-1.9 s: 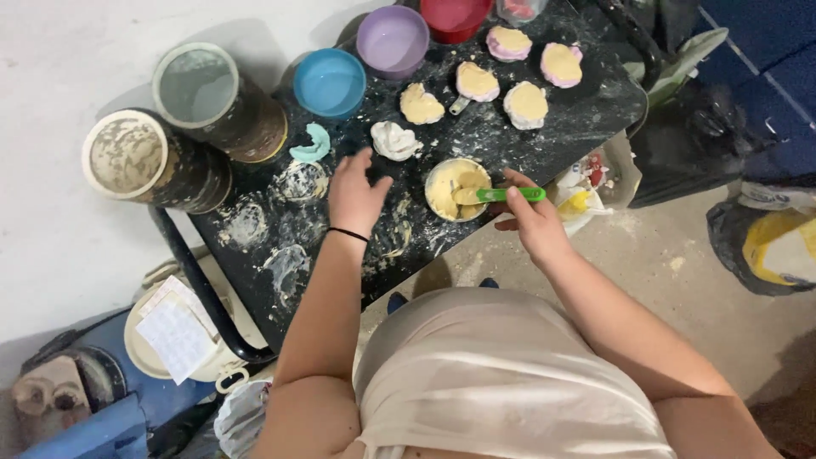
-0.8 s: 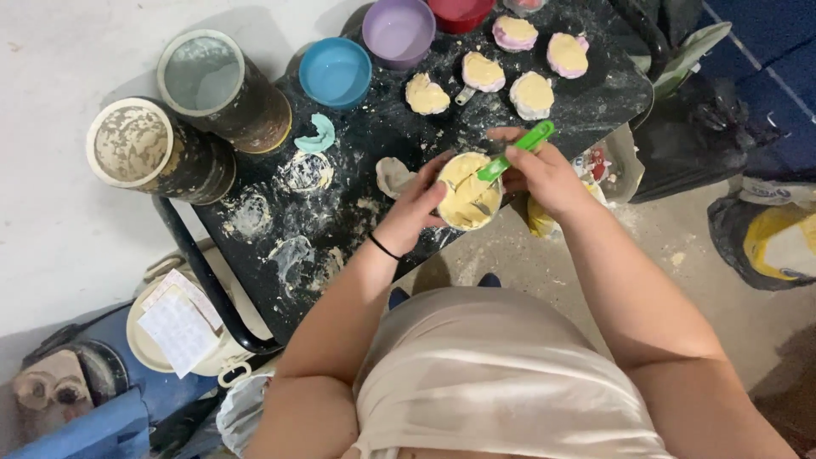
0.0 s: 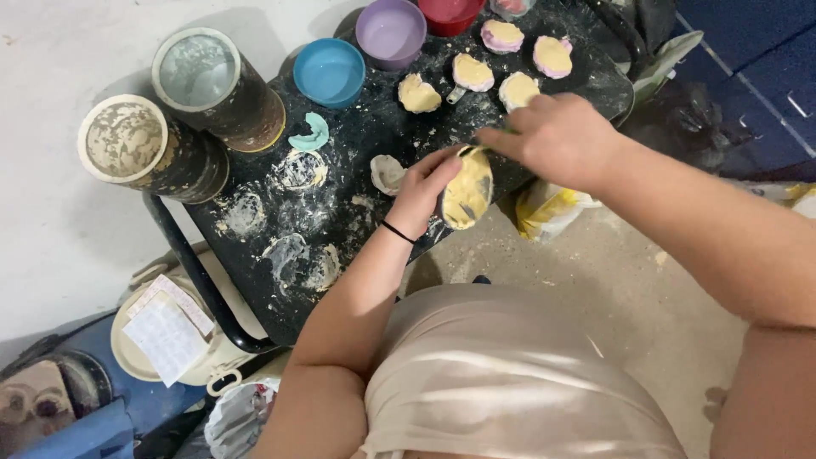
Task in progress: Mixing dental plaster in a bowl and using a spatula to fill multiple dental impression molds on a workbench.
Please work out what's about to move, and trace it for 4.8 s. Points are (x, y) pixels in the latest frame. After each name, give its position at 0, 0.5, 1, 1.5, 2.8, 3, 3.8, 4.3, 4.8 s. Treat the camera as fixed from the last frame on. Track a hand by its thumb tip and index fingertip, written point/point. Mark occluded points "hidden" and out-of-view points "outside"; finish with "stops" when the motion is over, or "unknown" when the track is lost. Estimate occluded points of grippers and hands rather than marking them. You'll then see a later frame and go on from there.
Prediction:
mixing bowl of yellow plaster: (464, 187) (447, 155) (455, 156) (449, 161) (458, 189) (464, 188) (451, 179) (440, 171) (457, 187)
green-handled spatula: (482, 144) (462, 201) (492, 166) (488, 176) (462, 174) (479, 149) (473, 181) (466, 205) (493, 190)
left hand: (466, 162)/(466, 149) (420, 139)/(429, 124) (415, 140)/(442, 138) (420, 144)/(433, 135) (427, 143)/(458, 156) (456, 159)/(461, 148) (436, 157)/(434, 145) (414, 151)/(417, 148) (426, 162)/(429, 156)
right hand: (516, 138)/(490, 133) (477, 211)/(468, 206) (530, 169)/(508, 161) (509, 185)/(509, 186) (489, 163)/(480, 161) (525, 139)/(499, 125) (498, 186)/(481, 175) (483, 214)/(477, 208) (508, 195)/(503, 196)

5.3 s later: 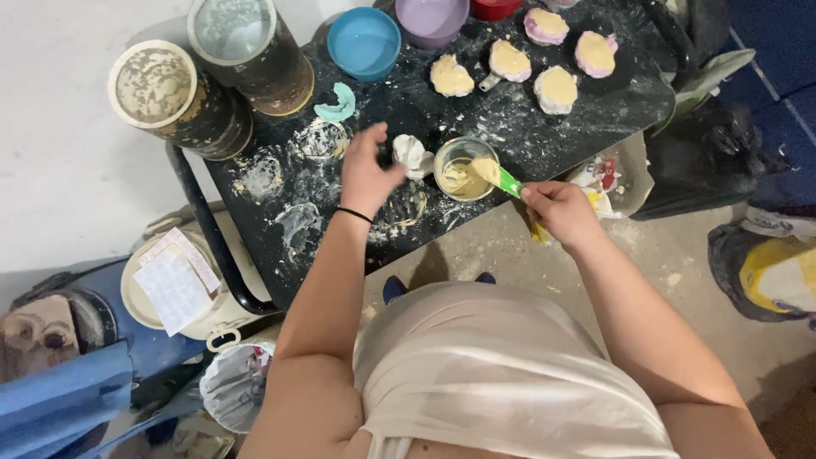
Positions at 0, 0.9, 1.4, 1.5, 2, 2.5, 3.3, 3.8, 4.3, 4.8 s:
green-handled spatula: (507, 182) (505, 181) (477, 158) (475, 165) (483, 173) (494, 161) (489, 165) (492, 161) stops
white dental impression mold: (412, 156) (399, 146) (435, 159) (438, 159) (440, 161) (438, 160) (453, 196) stops
left hand: (404, 168)/(386, 129) (416, 171)/(377, 124) (460, 181)/(414, 125) (464, 182)/(421, 128) (469, 185)/(422, 128) (466, 182)/(417, 128) (468, 220)/(429, 169) (473, 216)/(432, 170) stops
right hand: (525, 191)/(523, 193) (521, 190)/(516, 192) (493, 177)/(491, 157) (493, 184)/(489, 164) (504, 184)/(499, 169) (521, 175)/(515, 159) (488, 156)/(489, 151) (491, 151)/(496, 152) stops

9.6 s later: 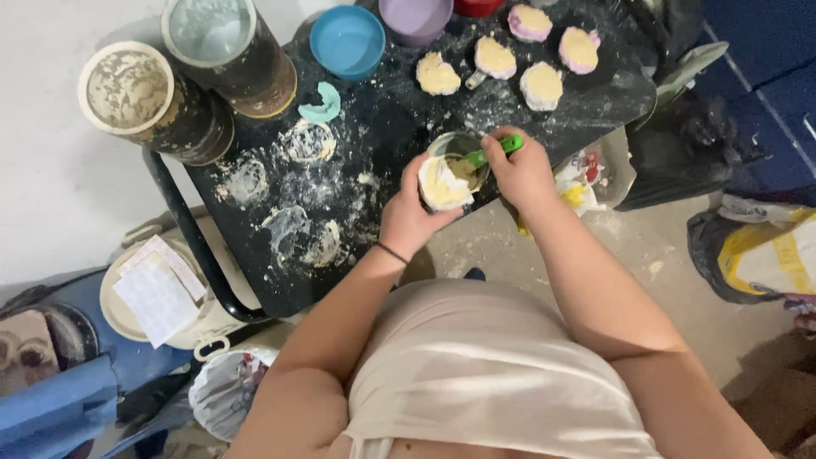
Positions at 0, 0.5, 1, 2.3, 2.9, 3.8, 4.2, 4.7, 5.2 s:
green-handled spatula: (485, 156) (486, 155) (485, 157) (484, 158) (484, 158) (492, 176) (485, 187) (506, 190) (508, 200)
white dental impression mold: (444, 184) (447, 184) (445, 185) (442, 181) (444, 182) (422, 170) (416, 171) (438, 175) (445, 181)
left hand: (463, 212)/(424, 156) (465, 213)/(426, 156) (463, 212)/(426, 156) (462, 209)/(425, 154) (462, 209)/(426, 154) (445, 190)/(404, 151) (437, 186)/(402, 152) (456, 203)/(416, 140) (467, 213)/(428, 150)
right hand: (487, 142)/(487, 142) (487, 142)/(489, 142) (493, 141)/(491, 141) (489, 146)/(489, 145) (491, 143)/(489, 145) (492, 179)/(492, 170) (507, 181)/(503, 182) (513, 205)/(525, 188) (521, 218)/(526, 205)

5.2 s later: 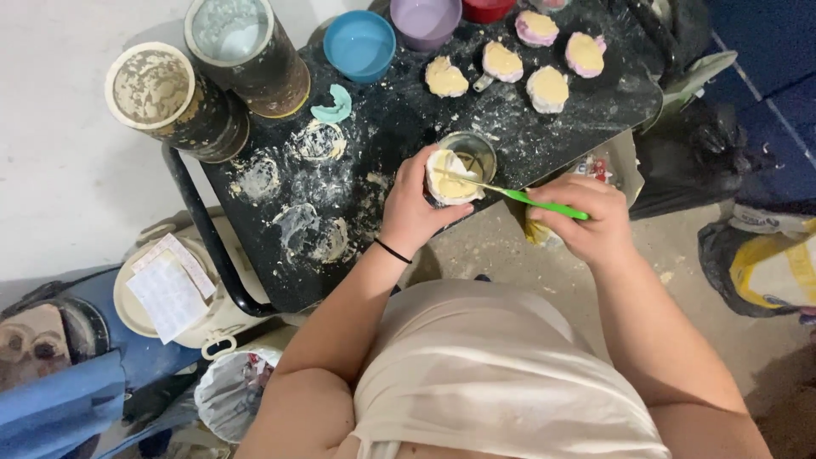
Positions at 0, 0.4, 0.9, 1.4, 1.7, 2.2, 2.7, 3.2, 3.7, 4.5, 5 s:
green-handled spatula: (513, 194) (512, 192) (496, 159) (498, 157) (499, 156) (500, 156) (502, 157) (501, 158) (498, 158) (531, 128) (524, 133)
white dental impression mold: (451, 177) (455, 177) (455, 178) (453, 179) (453, 178) (453, 176) (451, 175) (451, 172) (451, 169) (450, 148) (446, 153)
left hand: (473, 208)/(435, 147) (477, 205)/(436, 147) (475, 201)/(434, 151) (473, 205)/(433, 152) (474, 203)/(434, 152) (473, 203)/(431, 150) (471, 202)/(430, 151) (471, 199)/(430, 148) (469, 195)/(432, 143) (451, 187)/(450, 114) (438, 191)/(454, 126)
right hand: (525, 212)/(530, 199) (524, 204)/(529, 192) (502, 151)/(501, 152) (510, 140)/(510, 143) (510, 141)/(513, 142) (509, 142)/(514, 141) (511, 143)/(512, 146) (511, 144)/(512, 148) (504, 152)/(505, 150) (567, 108)/(560, 110) (560, 106)/(546, 111)

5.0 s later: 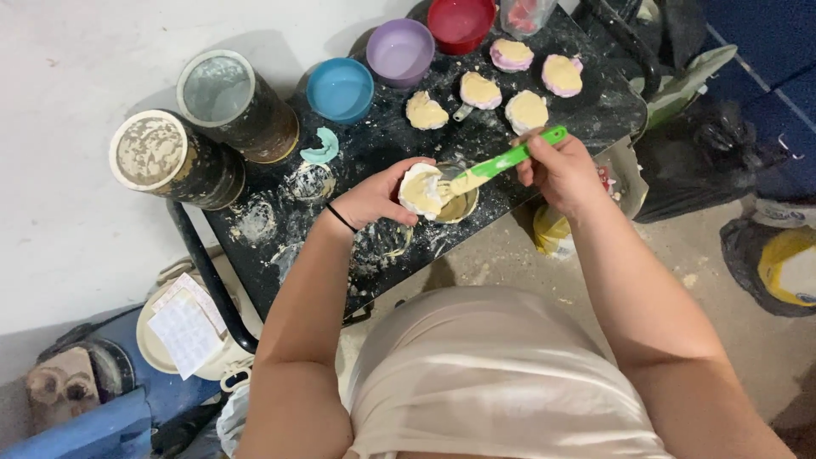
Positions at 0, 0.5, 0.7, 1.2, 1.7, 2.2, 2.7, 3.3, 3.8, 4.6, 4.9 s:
mixing bowl of yellow plaster: (451, 195) (442, 194) (448, 202) (552, 188) (555, 181) (512, 169) (540, 184) (509, 188) (457, 179) (455, 163) (468, 157)
green-handled spatula: (497, 164) (472, 191) (479, 190) (587, 184) (589, 157) (559, 166) (585, 175) (568, 189) (521, 167) (472, 155) (495, 126)
white dental impression mold: (423, 190) (426, 139) (443, 122) (485, 138) (486, 133) (486, 133) (486, 133) (486, 133) (486, 133) (486, 133) hidden
left hand: (417, 229)/(431, 162) (444, 168)/(414, 111) (458, 150)/(430, 95) (494, 156)/(466, 113) (499, 152)/(505, 141) (492, 169)/(489, 147) (495, 153)/(532, 145) (468, 155)/(516, 156) (422, 137)/(465, 145) (431, 123)/(466, 131) (474, 142)/(474, 112)
right hand: (529, 138)/(518, 141) (481, 179)/(475, 177) (486, 173)/(482, 176) (609, 167)/(600, 171) (601, 137)/(593, 141) (588, 175)/(580, 161) (634, 174)/(609, 175) (595, 196)/(581, 190) (535, 174)/(532, 160) (507, 144)/(494, 140) (542, 133)/(518, 118)

